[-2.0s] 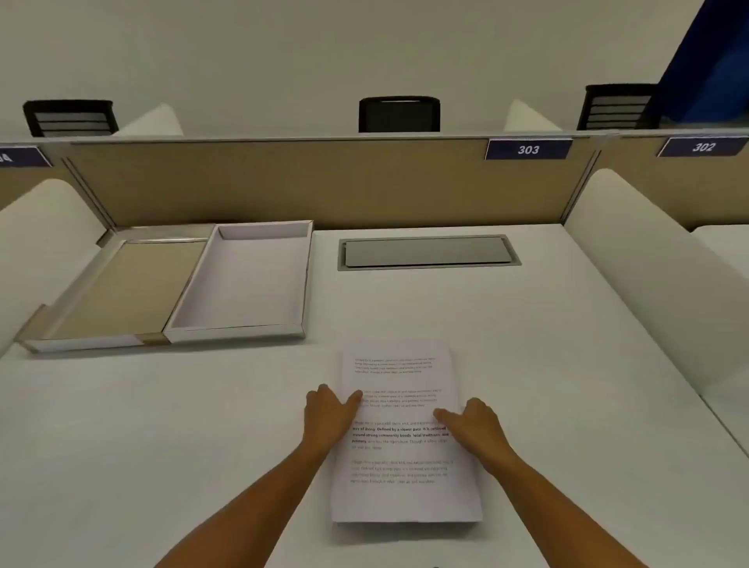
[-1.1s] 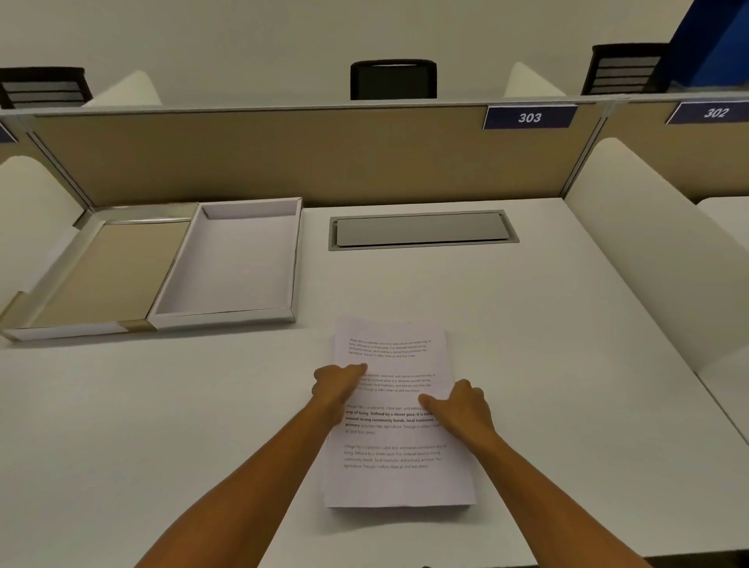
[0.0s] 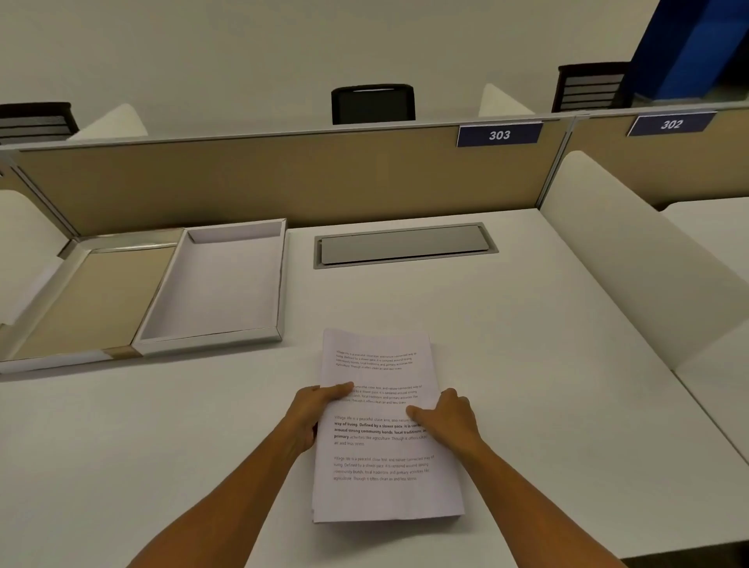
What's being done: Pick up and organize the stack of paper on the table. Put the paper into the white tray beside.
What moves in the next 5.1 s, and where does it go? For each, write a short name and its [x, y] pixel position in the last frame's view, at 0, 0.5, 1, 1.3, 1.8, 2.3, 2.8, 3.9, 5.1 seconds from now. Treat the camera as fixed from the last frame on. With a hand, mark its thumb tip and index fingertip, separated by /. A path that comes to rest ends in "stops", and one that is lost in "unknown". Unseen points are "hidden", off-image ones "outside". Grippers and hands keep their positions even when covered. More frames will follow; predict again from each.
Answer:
stack of printed paper: [383, 423] [387, 416] [388, 372] [371, 366] [366, 368] [363, 355] [362, 356] [354, 353] [355, 353]
left hand: [356, 393]/[351, 396] [363, 388]/[356, 377] [348, 360]/[342, 345] [335, 364]/[331, 348] [336, 373]/[323, 350] [329, 357]/[316, 336] [332, 360]/[318, 340] [282, 334]/[289, 312] [317, 353]/[304, 332]
right hand: [405, 408]/[435, 403] [412, 384]/[427, 388] [420, 339]/[421, 329] [403, 350]/[404, 342] [392, 358]/[405, 332] [390, 349]/[397, 328] [386, 349]/[391, 333] [391, 345]/[396, 317] [387, 352]/[392, 330]

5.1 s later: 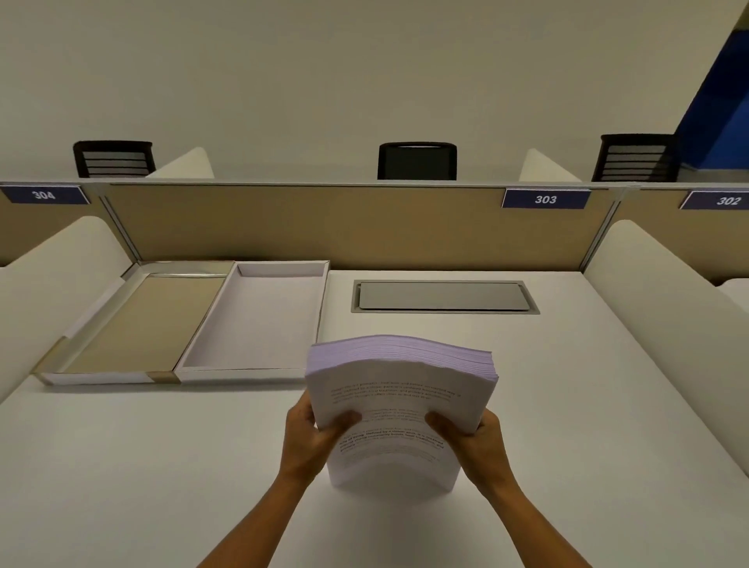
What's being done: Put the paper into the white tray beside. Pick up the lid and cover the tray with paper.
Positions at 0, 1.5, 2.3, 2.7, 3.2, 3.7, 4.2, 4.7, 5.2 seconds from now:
stack of printed paper: [397, 412] [323, 368] [262, 309] [267, 316] stops
left hand: [359, 407]/[346, 382] [297, 357]/[285, 354] [239, 291]/[233, 299] [247, 300]/[238, 304] [245, 300]/[236, 311] [240, 302]/[228, 299] [215, 307]/[206, 300] [159, 375]/[144, 351] [117, 371]/[105, 386]
right hand: [429, 414]/[435, 391] [339, 345]/[348, 354] [279, 293]/[288, 300] [294, 298]/[296, 306] [297, 304]/[300, 308] [295, 303]/[299, 304] [281, 311]/[289, 303] [273, 323]/[281, 312] [258, 331]/[268, 317]

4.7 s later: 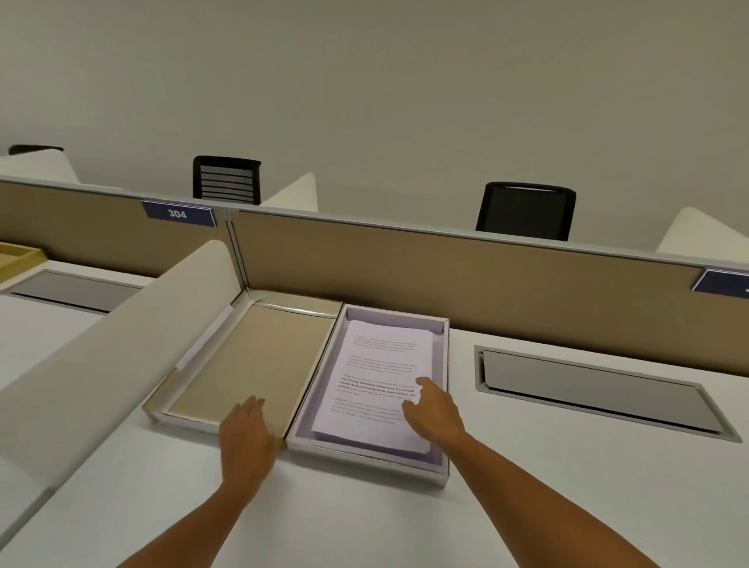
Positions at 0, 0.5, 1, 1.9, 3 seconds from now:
gold-edged box lid: [248, 365] [251, 368] [246, 343] [365, 361] [383, 388]
left hand: [268, 440]/[255, 406] [226, 426]/[210, 440] [239, 388]/[204, 373] [345, 440]/[353, 399] [306, 405]/[310, 393]
right hand: [400, 401]/[407, 385] [383, 409]/[392, 390] [369, 375]/[381, 355] [410, 370]/[428, 369] [432, 399]/[446, 379]

